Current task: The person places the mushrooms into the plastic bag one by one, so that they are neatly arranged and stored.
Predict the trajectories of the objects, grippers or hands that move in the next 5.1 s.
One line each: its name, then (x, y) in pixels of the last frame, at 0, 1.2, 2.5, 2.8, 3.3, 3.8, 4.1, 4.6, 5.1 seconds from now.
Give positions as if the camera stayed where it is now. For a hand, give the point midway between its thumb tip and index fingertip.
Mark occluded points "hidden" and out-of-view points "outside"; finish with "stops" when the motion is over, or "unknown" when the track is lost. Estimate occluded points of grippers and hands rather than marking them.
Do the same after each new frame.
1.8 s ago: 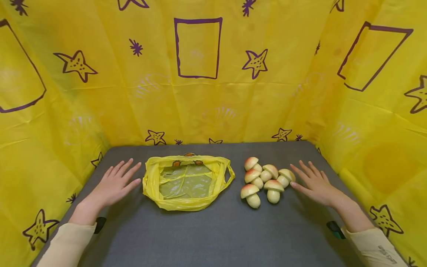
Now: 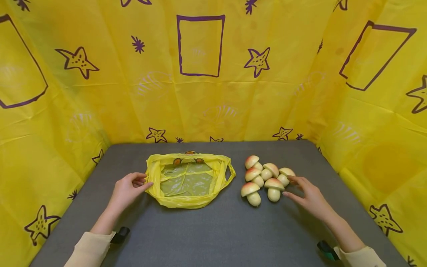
toy mushroom with orange-tinted cap: (274, 189) (274, 189) (273, 188) (273, 189) (273, 189) (275, 187) (275, 185) (272, 180) (264, 175)
right hand: (285, 187) (280, 199) (274, 196) (274, 196) (275, 197) (275, 196) (276, 194) (272, 189) (264, 184)

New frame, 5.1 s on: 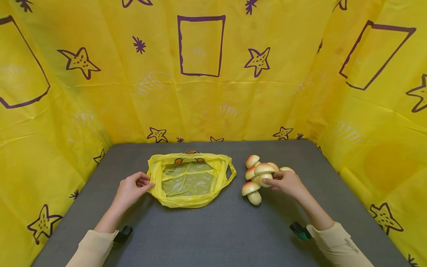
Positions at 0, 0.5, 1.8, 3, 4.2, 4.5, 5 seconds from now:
toy mushroom with orange-tinted cap: (265, 174) (257, 171) (233, 166) (212, 159) (191, 159) (186, 161) (179, 163)
right hand: (264, 183) (256, 179) (231, 172) (211, 162) (187, 164) (183, 165) (176, 167)

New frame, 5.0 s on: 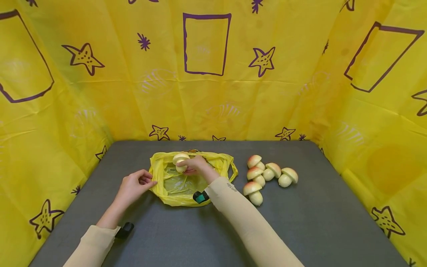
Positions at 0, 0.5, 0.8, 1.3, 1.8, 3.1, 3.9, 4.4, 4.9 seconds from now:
toy mushroom with orange-tinted cap: (181, 162) (178, 164) (178, 167) (176, 167) (175, 170) (178, 170) stops
right hand: (178, 165) (174, 168) (174, 170) (173, 171) (174, 173) (179, 172) (188, 166) (193, 165) (204, 163)

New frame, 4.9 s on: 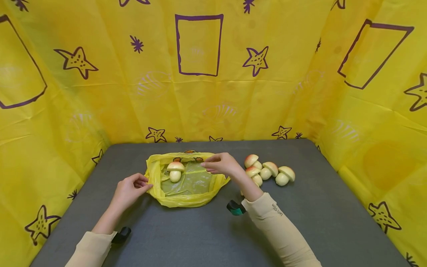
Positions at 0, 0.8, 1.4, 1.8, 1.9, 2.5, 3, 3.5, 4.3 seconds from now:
right hand: (201, 164) (222, 164) (239, 167) (247, 169) (249, 170) (255, 176) (257, 183) (256, 192) (250, 198)

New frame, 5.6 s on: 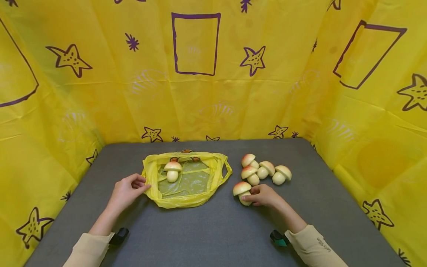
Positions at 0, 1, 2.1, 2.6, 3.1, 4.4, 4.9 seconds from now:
toy mushroom with orange-tinted cap: (244, 193) (242, 193) (244, 191) (242, 188) (239, 183) (229, 172) (222, 169)
right hand: (244, 200) (244, 199) (246, 198) (245, 195) (242, 190) (229, 179) (221, 174)

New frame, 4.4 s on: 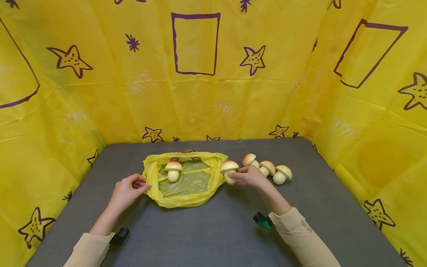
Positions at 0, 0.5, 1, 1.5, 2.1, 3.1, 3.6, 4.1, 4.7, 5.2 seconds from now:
toy mushroom with orange-tinted cap: (230, 172) (223, 169) (214, 166) (207, 166) (199, 165) (192, 163) (191, 164) (191, 167) stops
right hand: (229, 179) (222, 174) (214, 170) (206, 170) (198, 169) (190, 167) (190, 167) (189, 169) stops

